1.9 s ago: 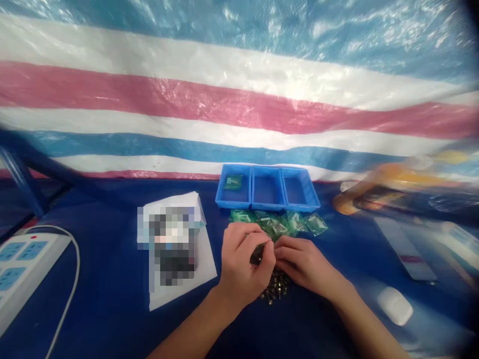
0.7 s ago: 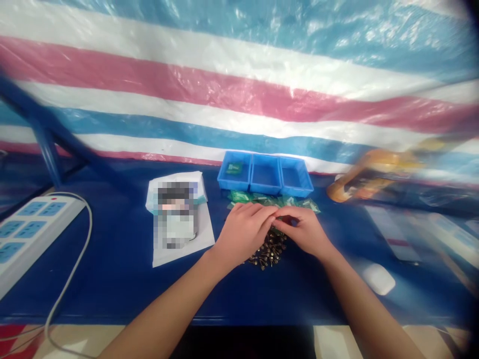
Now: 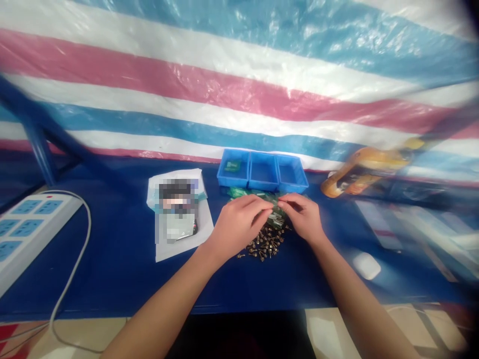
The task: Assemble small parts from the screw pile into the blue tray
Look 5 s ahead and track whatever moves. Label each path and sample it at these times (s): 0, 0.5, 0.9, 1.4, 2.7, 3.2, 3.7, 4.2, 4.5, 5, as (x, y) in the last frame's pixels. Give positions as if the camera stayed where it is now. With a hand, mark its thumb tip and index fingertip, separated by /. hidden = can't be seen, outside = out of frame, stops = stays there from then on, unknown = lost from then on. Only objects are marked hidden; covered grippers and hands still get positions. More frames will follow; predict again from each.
small brass screw: hidden hidden hidden hidden hidden hidden hidden (266, 203) (267, 202) (279, 175)
left hand: (268, 212)/(273, 210) (267, 226)/(269, 233) (266, 229)/(262, 234) (271, 217)/(264, 212) (251, 195)/(248, 197) (229, 185)/(225, 185) (269, 215)/(267, 216) (265, 211)/(265, 212) (265, 210)/(265, 211) (270, 198)/(274, 200)
right hand: (280, 204)/(278, 202) (281, 205)/(280, 205) (290, 199)/(285, 190) (287, 200)/(284, 198) (273, 201)/(270, 208) (272, 201)/(269, 206) (277, 198)/(278, 211) (269, 205)/(268, 204) (270, 205)/(269, 204) (285, 175)/(279, 186)

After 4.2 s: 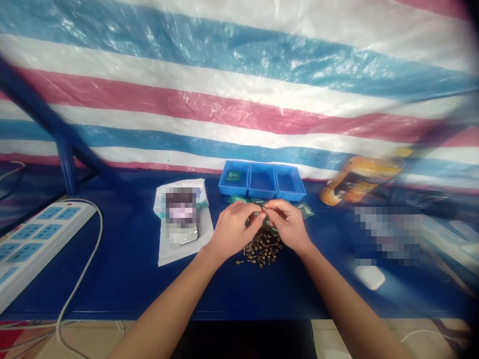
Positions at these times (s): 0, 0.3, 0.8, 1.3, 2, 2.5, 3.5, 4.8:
small green plastic bag: hidden hidden hidden hidden hidden (269, 209) (267, 195) (259, 192)
small brass screw: (263, 208) (263, 208) (273, 181) (286, 193) (270, 195) (258, 173) hidden hidden
left hand: (262, 216)/(263, 218) (262, 216)/(263, 217) (266, 203)/(269, 205) (252, 205)/(256, 205) (256, 207)/(259, 207) (254, 205)/(255, 205) (258, 201)/(254, 190) (259, 201)/(258, 202)
right hand: (266, 211)/(265, 210) (267, 210)/(266, 210) (278, 181)/(275, 192) (281, 187)/(290, 205) (269, 192)/(274, 207) (263, 215)/(264, 205) (278, 188)/(274, 191) (260, 204)/(259, 202)

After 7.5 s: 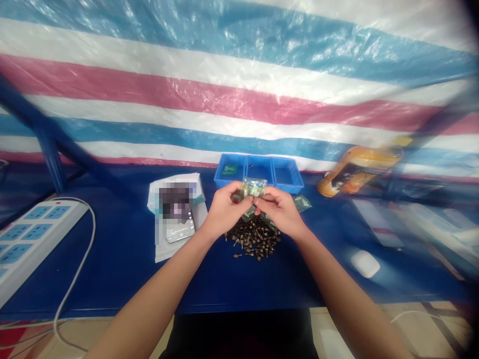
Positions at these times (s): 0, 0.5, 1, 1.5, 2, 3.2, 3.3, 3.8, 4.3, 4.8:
small green plastic bag: (254, 188) (256, 189) (254, 190) (256, 188) (257, 187) (228, 171) (227, 171) (207, 165) (207, 150) hidden
left hand: (252, 199)/(251, 194) (251, 198)/(253, 193) (250, 201)/(250, 183) (255, 195)/(252, 192) (255, 197)/(253, 187) (212, 178)/(229, 179) (201, 174)/(219, 180) (202, 157)/(203, 148) (205, 149)/(203, 149) (202, 162)/(202, 164)
right hand: (254, 202)/(254, 199) (256, 199)/(256, 198) (254, 200)/(254, 199) (256, 197)/(256, 198) (257, 197)/(257, 197) (266, 191)/(257, 194) (263, 196)/(257, 179) (264, 190)/(260, 188) (267, 189)/(262, 188) (268, 194)/(264, 191)

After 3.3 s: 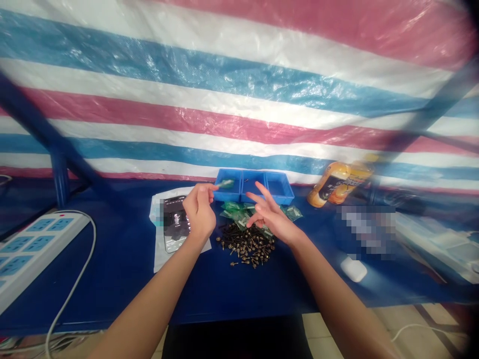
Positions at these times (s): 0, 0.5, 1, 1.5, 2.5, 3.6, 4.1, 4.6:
small green plastic bag: (225, 183) (207, 179) (207, 166) hidden hidden hidden hidden hidden
small brass screw: hidden hidden hidden hidden (254, 234) (263, 198) hidden hidden
left hand: (203, 186)/(218, 191) (203, 172)/(203, 165) (205, 165)/(203, 165) (204, 176)/(203, 178) (238, 211)/(234, 217) (240, 213)/(240, 217) (228, 216)/(236, 215) (230, 218)/(238, 216)
right hand: (257, 205)/(251, 191) (258, 200)/(254, 199) (261, 199)/(256, 198) (262, 204)/(259, 201) (256, 232)/(256, 235) (265, 202)/(262, 201) (253, 227)/(254, 226) (253, 226)/(255, 227)

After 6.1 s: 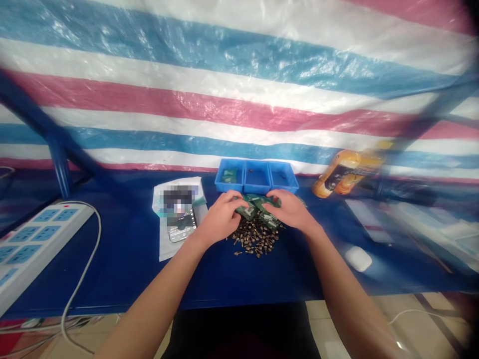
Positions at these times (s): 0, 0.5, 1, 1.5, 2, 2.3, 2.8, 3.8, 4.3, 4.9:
small green plastic bag: (248, 210) (248, 203) (248, 198) (251, 199) (250, 201) (250, 201) (248, 199) (252, 196) (230, 176) (230, 176)
left hand: (234, 212)/(249, 210) (239, 200)/(244, 199) (249, 204)/(247, 194) (248, 204)/(249, 204) (249, 205)/(248, 207) (249, 204)/(246, 206) (248, 204)/(246, 205) (249, 203)/(247, 205) (235, 197)/(228, 209) (243, 206)/(239, 210)
right hand: (266, 205)/(267, 200) (262, 209)/(250, 196) (251, 204)/(250, 206) (250, 207)/(251, 209) (249, 208)/(251, 211) (249, 211)/(250, 211) (249, 211)/(249, 211) (253, 206)/(252, 207) (267, 169)/(263, 173) (266, 221)/(262, 208)

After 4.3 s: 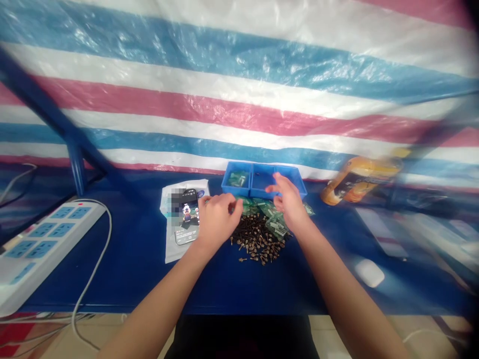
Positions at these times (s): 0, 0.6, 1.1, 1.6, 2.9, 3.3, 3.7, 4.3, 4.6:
small green plastic bag: (276, 226) (274, 219) (275, 208) (254, 203) stops
left hand: (242, 202)/(234, 213) (249, 210)/(244, 214) (250, 206)/(250, 204) (252, 207)/(251, 209) (251, 205)/(241, 215) (252, 206)/(243, 215) (252, 206)/(252, 206) stops
right hand: (275, 174)/(270, 177) (271, 226)/(268, 213) (275, 204)/(271, 196) (257, 207)/(254, 201) (254, 211)/(252, 210) stops

